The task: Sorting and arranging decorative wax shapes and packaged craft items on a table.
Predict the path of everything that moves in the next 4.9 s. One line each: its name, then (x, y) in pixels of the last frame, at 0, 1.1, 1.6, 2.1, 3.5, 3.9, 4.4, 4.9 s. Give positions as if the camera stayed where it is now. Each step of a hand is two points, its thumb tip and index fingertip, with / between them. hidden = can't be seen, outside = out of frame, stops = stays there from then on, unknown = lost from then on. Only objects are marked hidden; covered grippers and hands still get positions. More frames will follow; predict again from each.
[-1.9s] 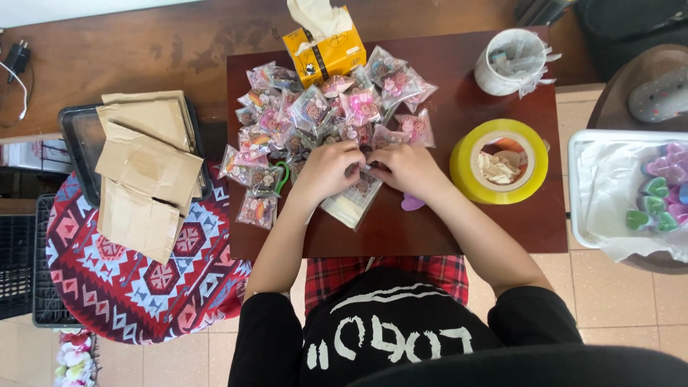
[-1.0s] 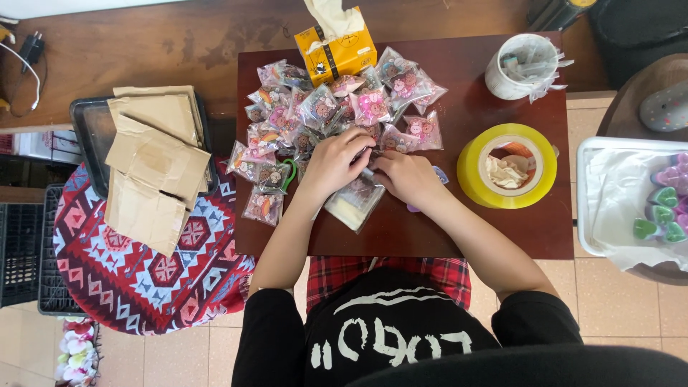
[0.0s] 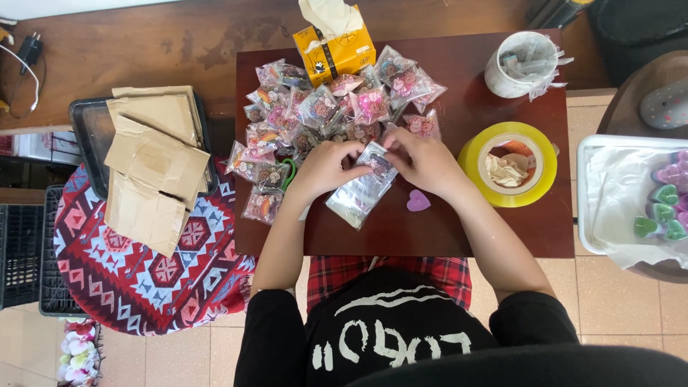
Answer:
small bag with green checked back: (365, 181) (365, 183) (366, 176) (399, 120) (389, 178) (390, 196) (381, 156) (382, 152)
left hand: (370, 173)/(364, 156) (375, 160)/(369, 144) (372, 159)/(367, 144) (375, 168)/(371, 138) (378, 166)/(377, 160) (384, 175)/(384, 173) (385, 158)/(383, 117) (392, 173)/(389, 131)
right hand: (388, 158)/(389, 145) (384, 152)/(391, 144) (396, 135)/(395, 131) (428, 114)/(431, 110) (419, 150)/(396, 158) (405, 169)/(401, 182) (400, 151)/(394, 153) (403, 151)/(385, 148)

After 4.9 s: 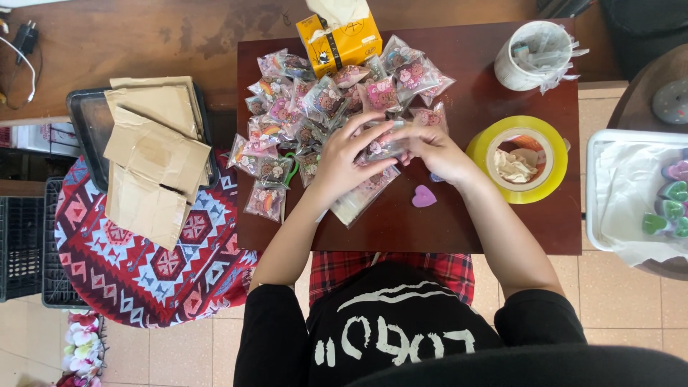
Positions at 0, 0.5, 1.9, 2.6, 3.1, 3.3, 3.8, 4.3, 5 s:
small bag with green checked back: (383, 144) (373, 135) (378, 138) (372, 142) (377, 147) (379, 147) (380, 151) (383, 162) (377, 161)
blue-purple wax heart: (435, 177) (439, 172) (388, 135) (373, 140) hidden hidden hidden hidden hidden
left hand: (393, 166)/(390, 123) (386, 153)/(381, 119) (388, 156)/(385, 117) (389, 153)/(381, 121) (373, 139)/(384, 119) (373, 135)/(378, 116) (373, 136)/(374, 120) (385, 147)/(386, 138) (371, 139)/(375, 137)
right hand: (404, 143)/(386, 140) (437, 180)/(430, 151) (408, 143)/(401, 126) (398, 147)/(386, 137) (388, 154)/(390, 140) (389, 149)/(391, 138) (398, 136)/(396, 124) (391, 145)/(393, 135) (427, 110)/(428, 115)

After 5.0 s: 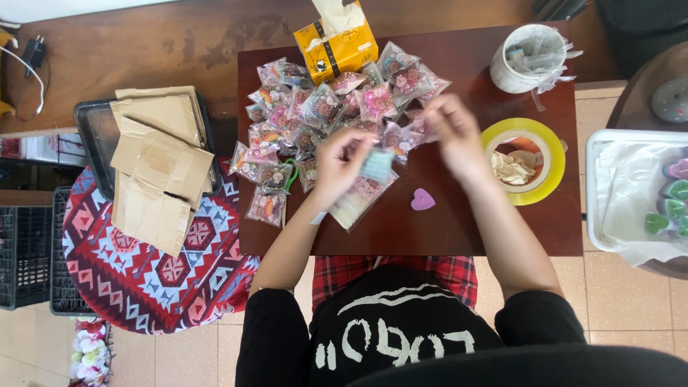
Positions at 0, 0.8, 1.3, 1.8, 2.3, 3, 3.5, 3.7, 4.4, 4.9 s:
small bag with green checked back: (377, 163) (373, 149) (372, 148) (376, 156) (380, 151) (384, 144) (386, 149) (387, 149) (386, 146) (389, 130)
thin clear adhesive backing strip: (414, 121) (546, 73) (560, 61) hidden hidden hidden hidden hidden hidden hidden
left hand: (371, 142)/(375, 140) (363, 129)/(365, 125) (360, 129)/(363, 122) (365, 137)/(369, 129) (371, 141)/(370, 132) (365, 135)/(364, 128) (365, 137)/(366, 136) (364, 137)/(364, 139) (370, 140)/(369, 131) (376, 143)/(381, 123)
right hand: (426, 113)/(427, 118) (555, 66)/(558, 63) (564, 70)/(583, 42) (396, 147)/(394, 141) (397, 139)/(400, 127) (405, 131)/(405, 130) (409, 133)/(408, 132) (411, 133)/(411, 132) (404, 137)/(406, 130) (408, 131)/(405, 117)

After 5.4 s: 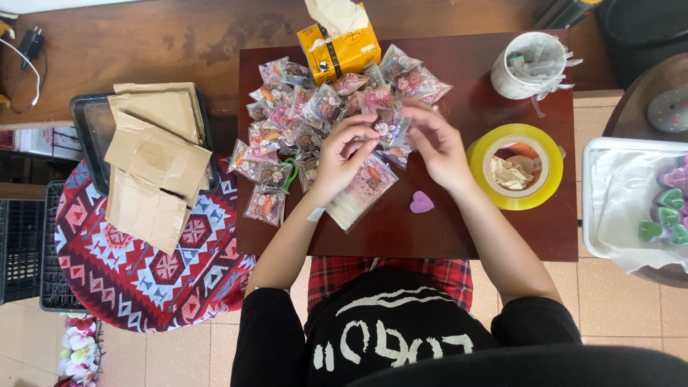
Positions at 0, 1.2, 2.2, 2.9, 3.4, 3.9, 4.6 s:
small bag with green checked back: (390, 127) (414, 121) (410, 121) hidden hidden hidden hidden
small pink printed bag: (369, 178) (369, 178) (365, 179) (396, 133) (385, 129) (385, 136) (377, 149)
left hand: (374, 143)/(377, 136) (372, 139)/(368, 122) (358, 131)/(354, 116) (371, 141)/(374, 127) (380, 151)/(378, 131) (372, 149)/(372, 137) (371, 147)/(373, 141)
right hand: (409, 133)/(401, 114) (411, 130)/(421, 102) (374, 162)/(375, 159) (421, 121)/(423, 115) (404, 131)/(411, 120) (397, 141)/(401, 129) (405, 161)/(406, 147)

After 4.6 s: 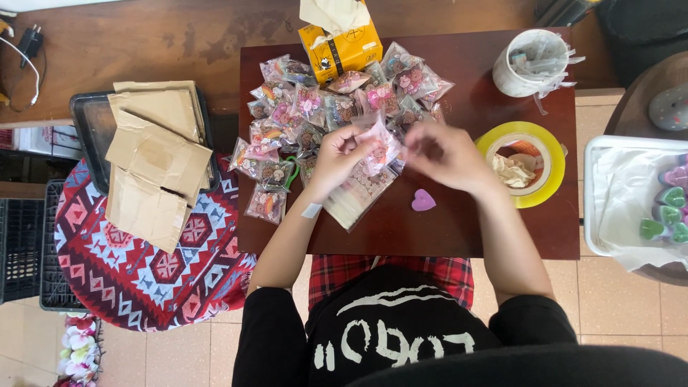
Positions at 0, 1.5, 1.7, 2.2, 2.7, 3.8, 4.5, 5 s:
small pink printed bag: (380, 147) (389, 180) (390, 181) (388, 187) (384, 192) (386, 166) (387, 161) (394, 152)
pink wax heart: (423, 200) (405, 144) (403, 155) (402, 162) (403, 167) (394, 150) (390, 155) (399, 140)
left hand: (372, 145)/(375, 140) (389, 170)/(388, 157) (387, 172)/(386, 156) (388, 179)/(389, 157) (387, 173)/(395, 156) (379, 151)/(379, 139) (381, 151)/(379, 139) (378, 143)/(387, 135)
right hand: (407, 159)/(408, 145) (422, 139)/(400, 129) (419, 148)/(400, 143) (414, 153)/(394, 154) (411, 156)/(394, 156) (406, 147)/(394, 135) (399, 159)/(390, 140) (416, 135)/(404, 125)

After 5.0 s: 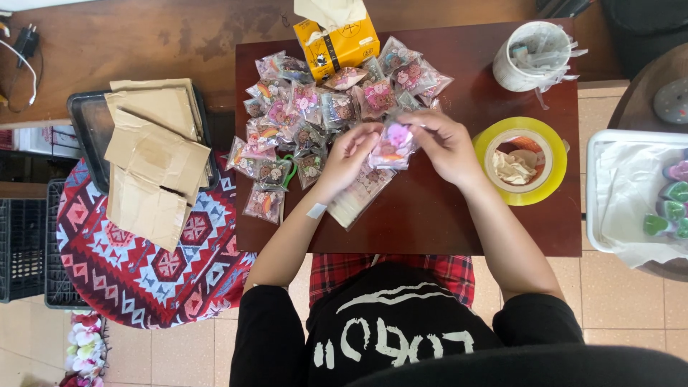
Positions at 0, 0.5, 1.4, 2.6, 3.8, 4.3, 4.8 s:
small pink printed bag: (392, 147) (388, 147) (391, 139) (381, 159) (372, 145) stops
pink wax heart: (397, 135) (391, 143) (391, 144) (382, 159) (373, 144) stops
thin clear adhesive backing strip: hidden hidden hidden hidden (405, 128) (577, 35) (545, 60)
left hand: (376, 138)/(385, 130) (375, 141)/(383, 126) (371, 137)/(373, 130) (381, 147)/(378, 142) (357, 130)/(358, 126) stops
right hand: (414, 130)/(402, 120) (402, 140)/(403, 132) (410, 128)/(415, 121) (385, 153)/(386, 138) (423, 123)/(425, 123) (590, 34)/(596, 31) (556, 60)/(558, 55)

